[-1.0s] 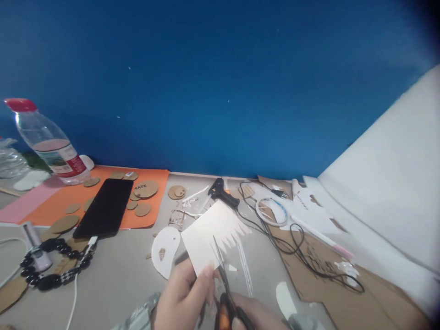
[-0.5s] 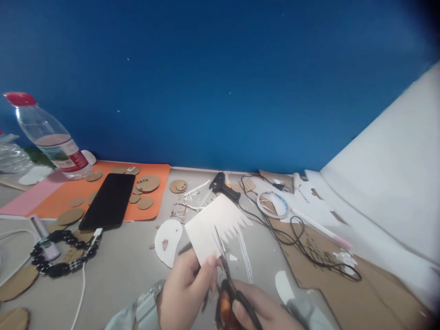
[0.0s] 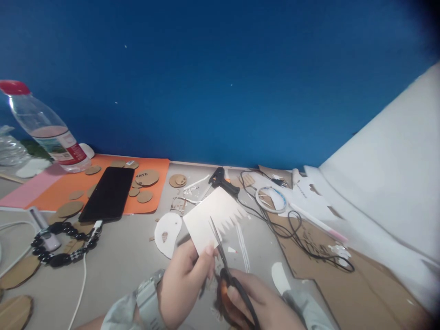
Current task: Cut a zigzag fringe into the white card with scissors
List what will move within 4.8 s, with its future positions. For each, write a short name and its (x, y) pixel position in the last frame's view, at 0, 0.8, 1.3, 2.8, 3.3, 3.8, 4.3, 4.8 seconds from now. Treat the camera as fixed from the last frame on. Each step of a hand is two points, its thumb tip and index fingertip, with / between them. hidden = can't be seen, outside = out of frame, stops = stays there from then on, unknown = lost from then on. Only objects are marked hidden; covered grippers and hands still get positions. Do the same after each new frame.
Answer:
white card with zigzag fringe: (212, 220) (211, 219) (218, 216) (220, 219) (220, 219) (219, 220) (210, 209) (210, 212)
left hand: (210, 242)/(210, 265) (209, 242)/(205, 271) (204, 238)/(202, 267) (208, 243)/(214, 253) (206, 245)/(213, 252) (201, 238)/(199, 270) (201, 232)/(198, 257) (208, 239)/(204, 268)
right hand: (227, 283)/(225, 304) (217, 280)/(230, 299) (219, 281)/(229, 304) (225, 288)/(228, 308) (223, 292)/(231, 314) (222, 290)/(235, 312) (230, 288)/(229, 310) (227, 286)/(224, 318)

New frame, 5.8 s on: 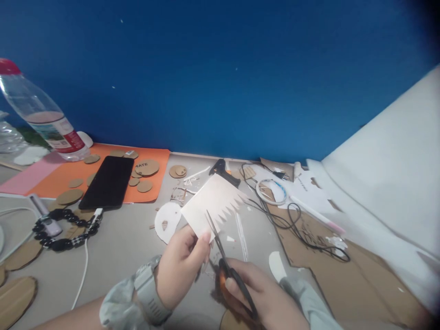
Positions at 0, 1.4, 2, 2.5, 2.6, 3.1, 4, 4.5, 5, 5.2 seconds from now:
white card with zigzag fringe: (212, 204) (222, 199) (226, 203) (226, 203) (225, 203) (225, 204) (225, 204) (223, 201) (221, 199) (217, 199)
left hand: (207, 230)/(203, 255) (204, 227)/(206, 254) (206, 230)/(207, 252) (206, 230)/(206, 252) (206, 229)/(207, 251) (205, 228)/(205, 252) (202, 227)/(204, 255) (205, 227)/(204, 254) (210, 231)/(211, 256) (210, 231)/(214, 256)
right hand: (224, 275)/(229, 292) (222, 274)/(223, 290) (217, 279)/(224, 296) (220, 272)/(224, 291) (218, 274)/(227, 293) (216, 276)/(225, 293) (215, 275)/(229, 292) (227, 274)/(234, 291) (222, 273)/(226, 294) (223, 273)/(225, 293)

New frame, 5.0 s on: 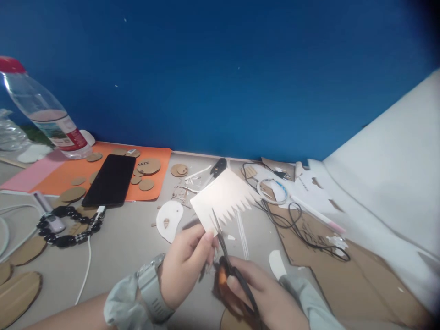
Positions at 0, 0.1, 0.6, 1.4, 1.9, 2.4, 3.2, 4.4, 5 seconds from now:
white card with zigzag fringe: (223, 198) (218, 197) (219, 198) (223, 200) (222, 199) (220, 199) (220, 196) (230, 203) (231, 203)
left hand: (212, 229)/(212, 254) (212, 230)/(216, 253) (213, 230)/(213, 258) (214, 232)/(211, 259) (212, 232)/(211, 259) (212, 231)/(211, 259) (211, 230)/(209, 255) (211, 232)/(224, 226) (211, 232)/(224, 228)
right hand: (224, 270)/(228, 291) (225, 270)/(227, 290) (226, 270)/(222, 289) (233, 275)/(226, 297) (231, 273)/(231, 292) (225, 272)/(229, 287) (223, 268)/(224, 285) (228, 274)/(234, 296) (226, 276)/(230, 294)

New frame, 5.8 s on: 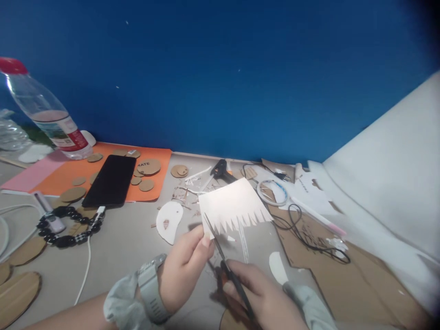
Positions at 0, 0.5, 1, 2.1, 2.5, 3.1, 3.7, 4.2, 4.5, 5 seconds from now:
white card with zigzag fringe: (233, 204) (231, 203) (231, 203) (226, 199) (221, 198) (223, 198) stops
left hand: (210, 232)/(218, 248) (209, 231)/(214, 250) (204, 227)/(203, 246) (212, 228)/(211, 252) stops
right hand: (218, 276)/(228, 299) (219, 273)/(232, 294) (220, 276)/(232, 293) (224, 272)/(229, 294) (225, 276)/(228, 297) (228, 279)/(230, 295) (227, 275)/(226, 294) (228, 278)/(226, 295) (227, 277)/(226, 296) (224, 273)/(226, 295)

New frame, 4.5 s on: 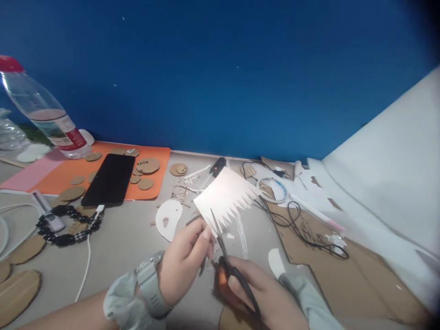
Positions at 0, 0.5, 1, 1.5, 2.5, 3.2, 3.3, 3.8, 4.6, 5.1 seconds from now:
white card with zigzag fringe: (224, 196) (225, 194) (226, 195) (225, 195) (228, 197) (199, 234) (222, 211) (238, 197) stops
black and orange scissors: (222, 246) (221, 245) (221, 244) (221, 244) (220, 245) (224, 260) (222, 244) stops
left hand: (209, 227)/(208, 250) (209, 227)/(208, 250) (210, 225)/(209, 250) (209, 226)/(208, 251) (208, 222)/(205, 242) (213, 232)/(210, 245) (214, 231)/(212, 249) (208, 228)/(210, 245) (213, 225)/(213, 240) (213, 225)/(211, 239)
right hand: (225, 273)/(225, 292) (223, 270)/(225, 292) (221, 268)/(222, 286) (218, 270)/(223, 288) (223, 268)/(234, 296) (220, 272)/(227, 290) (222, 269)/(226, 287) (220, 267)/(229, 289) stops

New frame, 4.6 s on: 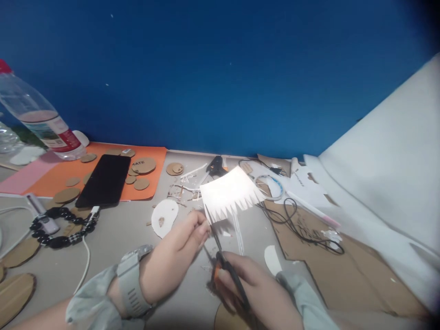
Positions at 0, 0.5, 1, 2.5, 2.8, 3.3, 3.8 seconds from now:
white card with zigzag fringe: (230, 192) (232, 194) (231, 193) (208, 197) (221, 198) (223, 200) (224, 201)
black and orange scissors: (217, 240) (216, 240) (217, 242) (211, 248) stops
left hand: (208, 223)/(207, 239) (207, 224)/(206, 237) (206, 223)/(205, 238) (189, 195)/(192, 211) (194, 200)/(193, 213) stops
right hand: (215, 264)/(227, 287) (220, 263)/(225, 285) (218, 262)/(230, 284) (210, 276)/(227, 289) (209, 276)/(228, 292) (210, 279)/(228, 293) (212, 281)/(229, 292)

